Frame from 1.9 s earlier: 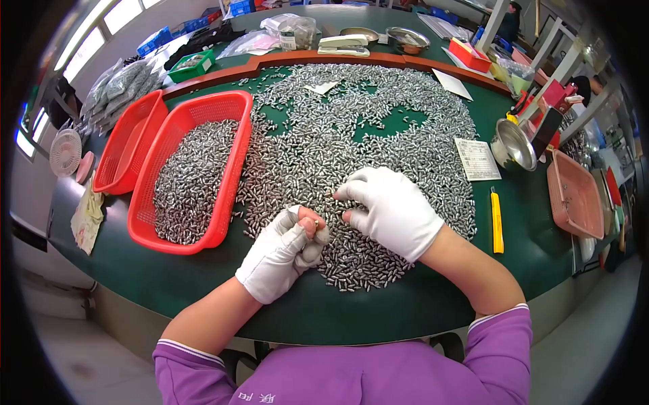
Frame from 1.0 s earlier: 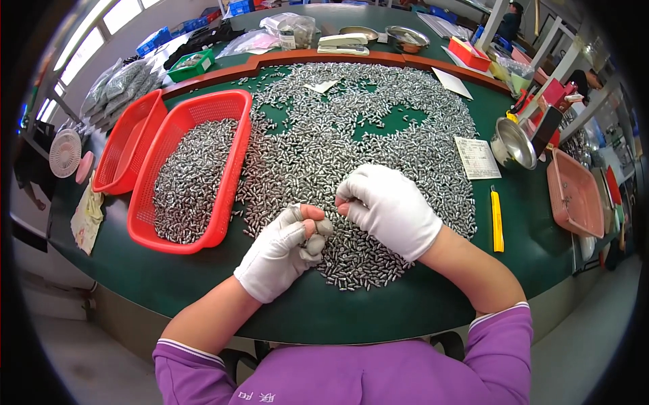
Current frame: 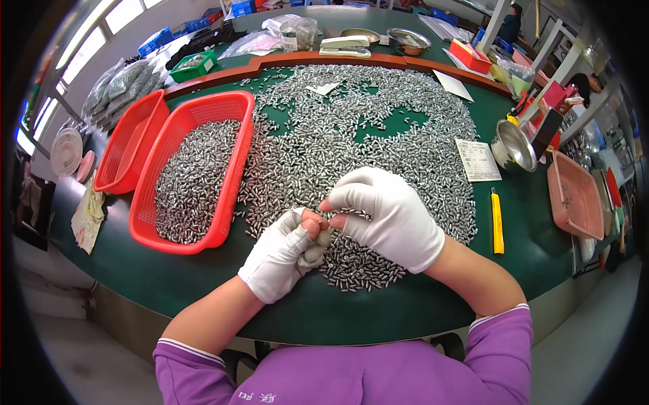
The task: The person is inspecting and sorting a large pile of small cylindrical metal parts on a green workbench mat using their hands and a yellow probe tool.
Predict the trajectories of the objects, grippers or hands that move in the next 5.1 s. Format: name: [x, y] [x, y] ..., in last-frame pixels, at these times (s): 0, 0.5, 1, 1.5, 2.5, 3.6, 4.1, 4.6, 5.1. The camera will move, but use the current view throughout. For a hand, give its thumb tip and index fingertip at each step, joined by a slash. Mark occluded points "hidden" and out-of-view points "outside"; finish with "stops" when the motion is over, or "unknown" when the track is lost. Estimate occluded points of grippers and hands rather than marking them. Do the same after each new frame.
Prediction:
yellow utility knife: [497, 223] [497, 223] [497, 223] [497, 223] [497, 223] [322, 294] [293, 284] [290, 285] [318, 284]
small silver metal parts: [321, 224] [324, 227] [327, 230] [319, 223] hidden [282, 285] [284, 283] [284, 285] [283, 280]
left hand: [309, 219]/[320, 224] [319, 232]/[320, 232] [318, 228]/[323, 235] [307, 218]/[319, 231] [192, 148]/[190, 148] [276, 289]/[271, 286] [275, 288]/[270, 285] [275, 289]/[270, 287] [276, 283]/[269, 280]
right hand: [335, 220]/[331, 207] [335, 235]/[333, 224] [340, 211]/[340, 208] [338, 218]/[332, 209] [475, 178]/[477, 162] [368, 323]/[329, 299] [320, 310]/[304, 287] [319, 308]/[303, 287] [323, 299]/[307, 256]

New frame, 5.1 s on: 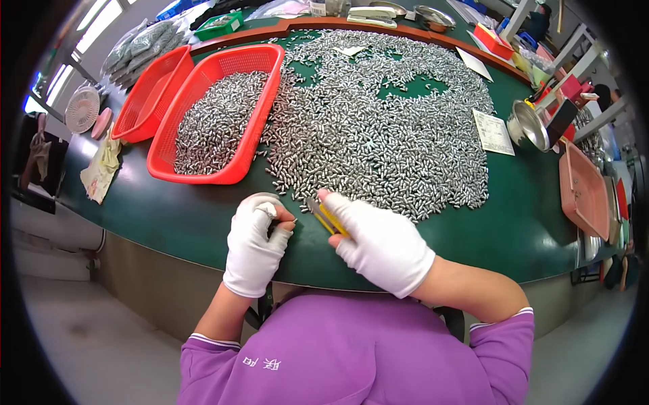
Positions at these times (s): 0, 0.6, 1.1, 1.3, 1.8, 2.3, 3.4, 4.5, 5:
yellow utility knife: [333, 223] [394, 198] [519, 155] [530, 177] [525, 193] stops
small silver metal parts: [296, 221] [353, 204] [340, 176] hidden hidden hidden hidden hidden hidden
small silver metal parts: hidden hidden hidden hidden hidden [336, 146] [352, 158] [361, 176] [358, 174]
left hand: [288, 225]/[283, 219] [349, 204]/[349, 199] [335, 178]/[330, 175] [335, 157]/[337, 143] [318, 130]/[320, 121] [330, 148]/[342, 137] [349, 156]/[354, 160] [362, 175]/[366, 180] [357, 172]/[363, 177]
right hand: [336, 241]/[324, 195] [356, 200]/[355, 183] [518, 157]/[520, 137] [520, 174]/[533, 166] [430, 163]/[427, 149] [393, 142]/[395, 140] [410, 149]/[412, 146] [410, 155]/[415, 152] [408, 160]/[412, 159]

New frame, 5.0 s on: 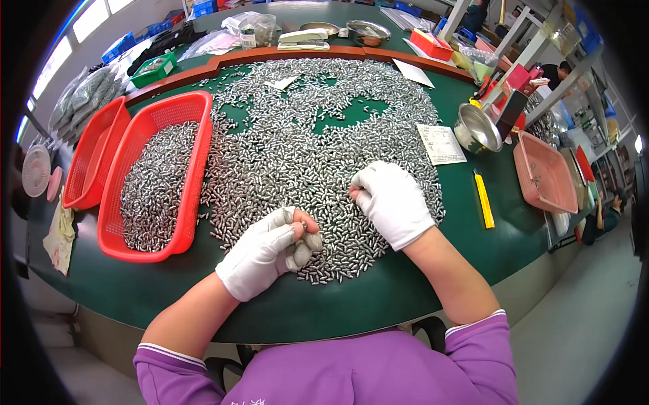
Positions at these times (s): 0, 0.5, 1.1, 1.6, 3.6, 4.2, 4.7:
yellow utility knife: [484, 199] [484, 199] [484, 199] [484, 199] [476, 187] [286, 288] [270, 287]
small silver metal parts: [303, 226] [312, 234] [308, 227] [313, 235] hidden [262, 289] [263, 291]
left hand: [302, 225]/[309, 227] [311, 234]/[311, 227] [309, 228]/[310, 228] [309, 231]/[312, 232] [216, 272]/[211, 283] [254, 296]/[251, 291] [256, 294]/[249, 292]
right hand: [355, 194]/[360, 192] [315, 235]/[310, 225] [357, 196]/[357, 188] [319, 236]/[317, 227] [476, 196]/[486, 179] [323, 312]/[293, 292] [298, 314]/[282, 291]

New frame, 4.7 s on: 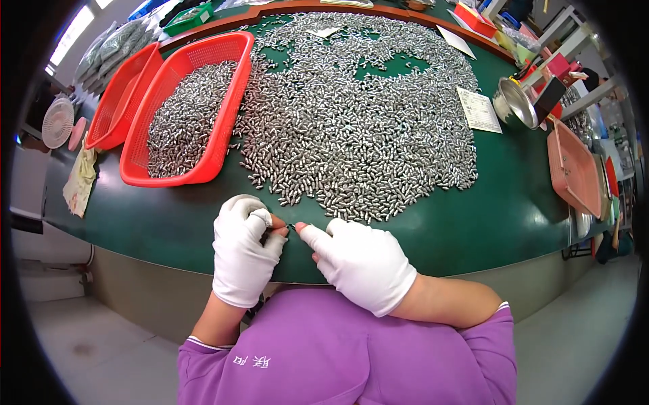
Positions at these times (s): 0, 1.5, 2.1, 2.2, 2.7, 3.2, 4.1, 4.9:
yellow utility knife: [293, 227] [315, 239] [308, 244] [307, 244] [314, 240] [512, 157] [506, 170] [506, 170]
left hand: [279, 230]/[272, 226] [275, 234]/[267, 232] [278, 232]/[271, 232] [278, 232]/[271, 232] [279, 231]/[272, 229] [297, 152]/[302, 143] [331, 163]/[341, 160] [340, 163]/[350, 171]
right hand: [320, 256]/[306, 229] [320, 252]/[307, 227] [317, 256]/[301, 230] [318, 255]/[304, 232] [323, 248]/[307, 220] [502, 159]/[511, 144] [359, 156]/[366, 145] [392, 156]/[395, 151]

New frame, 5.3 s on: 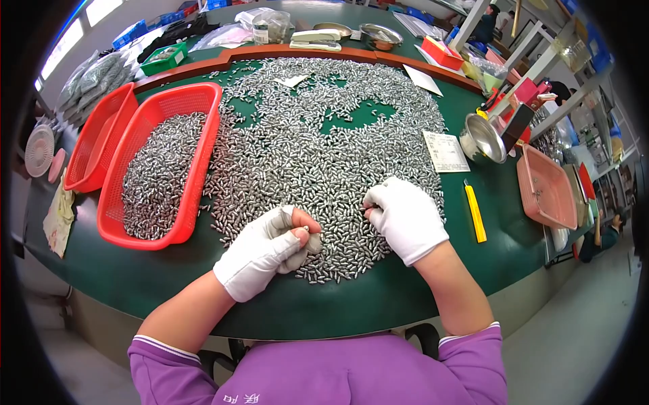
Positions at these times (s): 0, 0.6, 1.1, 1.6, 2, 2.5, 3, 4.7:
small silver metal parts: [305, 229] [311, 233] [316, 237] stops
left hand: [306, 230]/[313, 229] [315, 243]/[322, 231] [313, 237]/[319, 239] stops
right hand: [370, 211]/[372, 206] [332, 231]/[320, 201] [360, 208]/[358, 193] [326, 237]/[327, 227] [355, 208]/[354, 192] [340, 220]/[342, 211] [356, 213]/[355, 193] [353, 213]/[357, 209]

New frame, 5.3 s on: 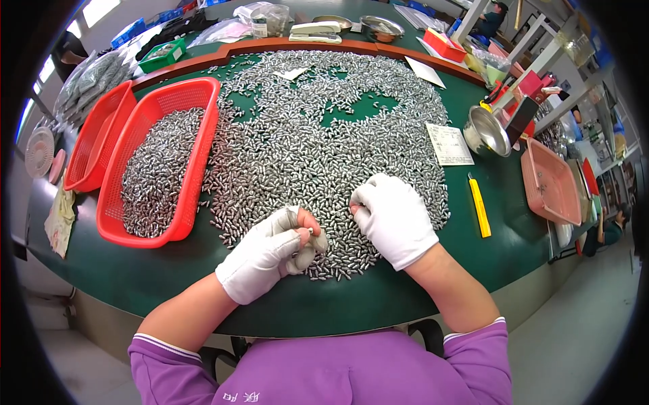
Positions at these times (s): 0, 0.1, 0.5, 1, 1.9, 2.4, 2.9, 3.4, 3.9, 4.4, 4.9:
right hand: [355, 209]/[359, 202] [351, 210]/[353, 200] [336, 217]/[335, 209] [344, 219]/[342, 207] [325, 241]/[324, 228] [346, 212]/[348, 205] [357, 217]/[360, 211] [328, 234]/[327, 227] [347, 218]/[346, 211] [354, 236]/[355, 224] [338, 211]/[337, 205]

